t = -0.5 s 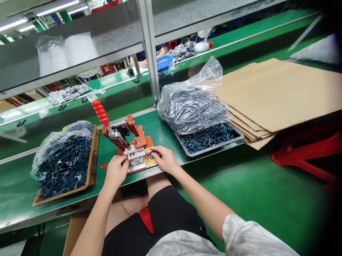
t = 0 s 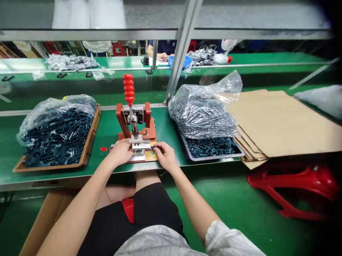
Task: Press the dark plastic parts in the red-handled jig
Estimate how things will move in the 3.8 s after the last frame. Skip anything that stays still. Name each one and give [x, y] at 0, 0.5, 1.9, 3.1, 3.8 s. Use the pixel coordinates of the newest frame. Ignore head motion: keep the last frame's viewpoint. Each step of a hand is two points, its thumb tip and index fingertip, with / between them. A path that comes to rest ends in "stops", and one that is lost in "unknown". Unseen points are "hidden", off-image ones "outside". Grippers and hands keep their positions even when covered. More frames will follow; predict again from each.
flat dark plastic part: [131, 148] [136, 151] [138, 153] hidden hidden
thin dark plastic strip: [153, 147] [145, 152] [143, 152] hidden hidden
left hand: [132, 148]/[136, 147] [136, 155]/[138, 150] [136, 155]/[137, 155] unknown
right hand: [156, 147]/[153, 147] [145, 149]/[145, 148] [143, 150]/[138, 148] unknown

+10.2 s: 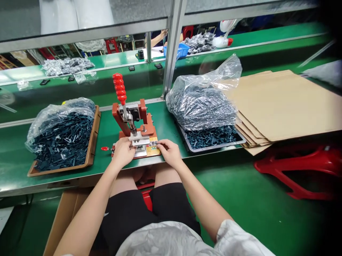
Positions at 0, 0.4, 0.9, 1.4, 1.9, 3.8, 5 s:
thin dark plastic strip: [156, 144] [144, 147] [141, 148] [141, 148] hidden hidden hidden
left hand: [134, 146]/[136, 146] [138, 151]/[135, 147] [137, 150]/[136, 147] [111, 144]/[108, 137] [118, 134]/[117, 126] [109, 144]/[116, 142] [77, 159]/[75, 155]
right hand: [158, 145]/[156, 143] [143, 144]/[138, 143] [141, 146]/[136, 144] [142, 146]/[136, 145] [144, 146]/[138, 144] [141, 147]/[139, 146] [188, 138]/[187, 140]

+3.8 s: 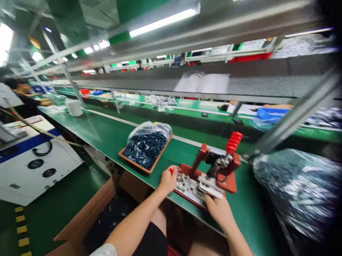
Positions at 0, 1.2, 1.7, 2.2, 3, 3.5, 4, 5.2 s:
flat dark plastic part: hidden [143, 158] hidden hidden [183, 186] [187, 196] [188, 183] [198, 189]
thin dark plastic strip: hidden [286, 232] [320, 232] [320, 255] [231, 206] [231, 206] [230, 206] [216, 199]
left hand: [176, 166]/[179, 168] [148, 160]/[146, 156] unknown
right hand: [203, 191]/[198, 189] [291, 240]/[285, 240] [329, 243]/[312, 227] [310, 239]/[304, 236] [234, 209]/[229, 207] [234, 209]/[229, 207] [235, 209]/[229, 205] [218, 201]/[216, 198]

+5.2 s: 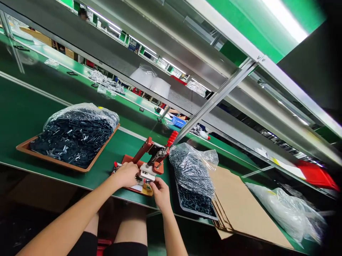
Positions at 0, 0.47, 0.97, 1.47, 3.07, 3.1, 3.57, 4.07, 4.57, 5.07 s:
large red ribbed press lever: [172, 139] [172, 139] [172, 139] [172, 139] [179, 164] [180, 165] [179, 139] stops
thin dark plastic strip: [150, 182] [143, 181] [141, 182] [144, 181] hidden hidden hidden hidden hidden hidden
left hand: [135, 181]/[138, 178] [134, 181]/[139, 179] [135, 181]/[138, 181] [126, 162]/[126, 151] [182, 170]/[186, 169] [182, 168]/[186, 167] [163, 144]/[164, 131] [119, 154]/[123, 158] [120, 174]/[110, 161] [62, 213]/[61, 214]
right hand: [151, 183]/[149, 181] [141, 179]/[140, 174] [142, 180]/[139, 177] [144, 178]/[140, 173] unknown

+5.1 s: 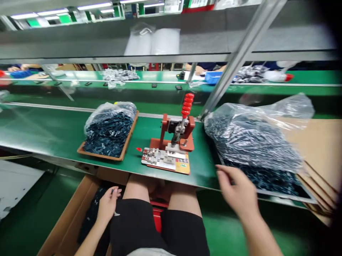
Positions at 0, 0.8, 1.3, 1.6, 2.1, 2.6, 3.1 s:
flat dark plastic part: hidden hidden [116, 149] [110, 145] [146, 150] [166, 157] [169, 158]
thin dark plastic strip: hidden hidden [234, 163] [203, 160] [189, 158] [190, 158] [182, 160]
left hand: [118, 190]/[119, 190] [123, 149]/[117, 154] [119, 150]/[116, 148] [112, 147]/[115, 144] [145, 151]/[145, 149] [164, 155]/[166, 157] [165, 154]/[167, 154]
right hand: [218, 172]/[214, 167] [238, 163]/[234, 167] [234, 165]/[234, 167] [206, 164]/[202, 165] [192, 159]/[188, 161] [195, 161]/[188, 158] [185, 162]/[181, 160]

